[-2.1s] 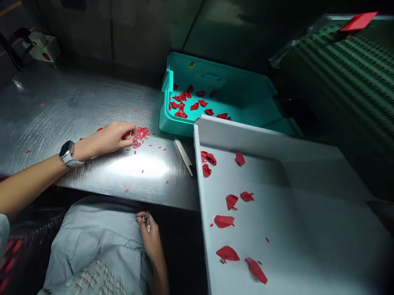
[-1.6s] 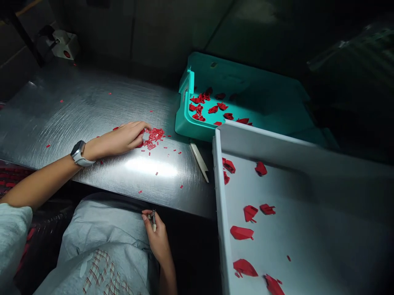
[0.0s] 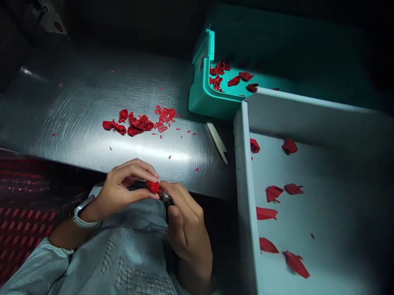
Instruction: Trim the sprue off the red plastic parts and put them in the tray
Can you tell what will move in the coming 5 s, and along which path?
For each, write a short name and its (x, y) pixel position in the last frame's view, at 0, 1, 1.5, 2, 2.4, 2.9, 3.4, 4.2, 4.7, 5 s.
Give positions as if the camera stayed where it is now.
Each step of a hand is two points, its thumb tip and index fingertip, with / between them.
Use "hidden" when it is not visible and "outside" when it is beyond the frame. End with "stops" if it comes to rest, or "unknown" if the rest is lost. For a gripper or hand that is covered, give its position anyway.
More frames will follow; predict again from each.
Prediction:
metal cutting nippers: (166, 197) (157, 202) (154, 193) (148, 195) (150, 199) (149, 196) (150, 187) (153, 192) (156, 192) (154, 187)
red plastic part: (153, 187) (150, 193) (149, 187) (127, 180) (82, 137) stops
red plastic part: (119, 129) (119, 129) (119, 129) (119, 129) (119, 129) (122, 133) (150, 175) (161, 176) (160, 177) (161, 180)
left hand: (162, 198)/(158, 187) (158, 204)/(149, 191) (157, 196)/(144, 187) (129, 179)/(125, 176) (88, 137)/(89, 130) (121, 137)/(126, 131) (150, 177)/(143, 171) (154, 179)/(154, 169) (155, 183)/(153, 171) (156, 186)/(151, 173)
right hand: (168, 206)/(148, 182) (161, 198)/(157, 221) (154, 190)/(155, 213) (151, 182)/(144, 207) (151, 188)/(145, 208) (152, 185)/(143, 204) (155, 177)/(134, 199) (161, 181)/(143, 203) (163, 184)/(145, 204) (154, 184)/(146, 204)

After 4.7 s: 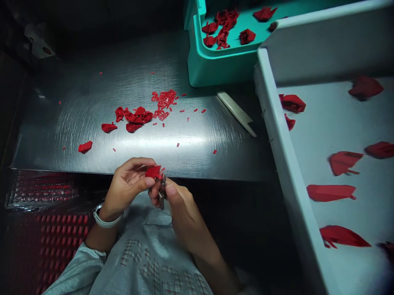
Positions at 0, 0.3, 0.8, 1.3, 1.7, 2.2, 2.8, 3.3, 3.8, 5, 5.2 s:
red plastic part: (153, 172) (153, 175) (155, 177) (154, 177) (157, 177) (156, 175) (95, 153) stops
red plastic part: (108, 128) (108, 128) (108, 128) (108, 128) (108, 128) (108, 128) (108, 128) (113, 132) (145, 174) (148, 177) (148, 179)
left hand: (157, 178)/(156, 166) (159, 182)/(152, 169) (160, 185)/(155, 171) (160, 184)/(154, 173) (163, 185)/(155, 172) (161, 182)/(154, 171) (100, 155)/(102, 150) (120, 136)/(122, 130) (144, 170)/(153, 170) (150, 178)/(150, 177) (150, 181)/(150, 176)
right hand: (167, 178)/(155, 203) (158, 180)/(156, 203) (161, 181)/(162, 207) (161, 180)/(162, 206) (162, 181)/(165, 209) (158, 178)/(166, 205) (158, 173)/(159, 196) (158, 174)/(158, 198) (162, 181)/(152, 207) (163, 189)/(154, 213) (164, 190)/(155, 212)

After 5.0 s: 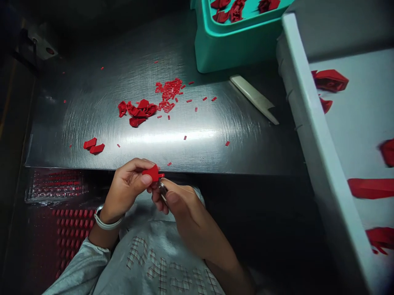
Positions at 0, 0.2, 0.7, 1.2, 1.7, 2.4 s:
metal cutting nippers: (163, 189) (163, 189) (164, 188) (162, 186) (152, 179) (164, 182)
red plastic part: (151, 173) (151, 174) (151, 177) (150, 177) (137, 176) (91, 157)
left hand: (154, 174)/(154, 173) (153, 176)/(154, 171) (155, 178)/(155, 174) (154, 181)/(154, 173) (142, 172)/(143, 175) (94, 157)/(88, 154)
right hand: (167, 185)/(160, 209) (168, 185)/(161, 209) (167, 189)/(163, 209) (165, 176)/(165, 208) (156, 172)/(156, 201) (165, 169)/(157, 193)

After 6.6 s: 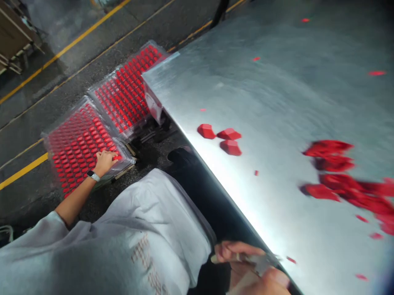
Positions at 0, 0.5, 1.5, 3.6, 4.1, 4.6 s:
metal cutting nippers: hidden (251, 252) (276, 270) (256, 272) (248, 263) (264, 268)
red plastic part: (206, 131) (206, 131) (280, 232) (226, 229) (225, 229) (237, 236)
left hand: (116, 160)/(115, 158) (161, 137)/(164, 128) (309, 221)/(264, 239) (224, 243)/(204, 218) (234, 248)/(206, 235) unknown

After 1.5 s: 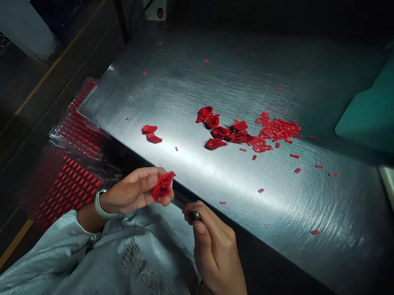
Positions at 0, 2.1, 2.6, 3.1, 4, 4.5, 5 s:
metal cutting nippers: (196, 215) (183, 224) (179, 221) (187, 218) (185, 218) (184, 214) (181, 212)
red plastic part: (163, 186) (167, 203) (165, 203) (169, 204) (178, 206) (177, 197) (174, 196)
left hand: (155, 173)/(164, 196) (159, 214)/(149, 202) (164, 214)/(150, 215) unknown
right hand: (193, 214)/(180, 217) (179, 226)/(176, 213) (179, 222)/(177, 213) (186, 217)/(186, 218) (188, 221)/(188, 214) (190, 215)/(189, 227) (186, 217)/(187, 230)

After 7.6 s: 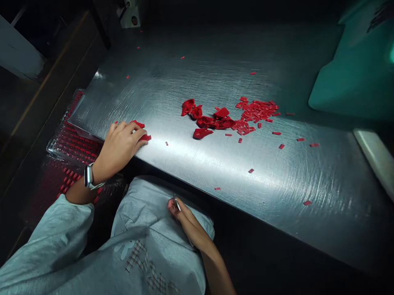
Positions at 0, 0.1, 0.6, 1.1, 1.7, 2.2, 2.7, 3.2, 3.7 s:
metal cutting nippers: (177, 206) (172, 212) (197, 214) (207, 215) (204, 215) (194, 213) (194, 213) (194, 213) (197, 214)
red plastic part: (145, 138) (146, 142) (168, 186) (179, 213) (181, 203) (178, 203) (179, 203) (182, 197) (188, 201)
left hand: (147, 143)/(147, 137) (151, 144)/(149, 142) (162, 173)/(166, 190) (180, 194)/(183, 196) (185, 198)/(180, 207) (197, 194)/(172, 209) (202, 194)/(171, 208) (183, 194)/(184, 205) (189, 200)/(191, 209)
right hand: (171, 205)/(168, 212) (169, 216)/(166, 215) (185, 216)/(191, 199) (204, 218)/(217, 201) (207, 219)/(218, 205) (197, 215)/(210, 204) (198, 215)/(209, 201) (200, 218)/(211, 210) (205, 220)/(213, 211)

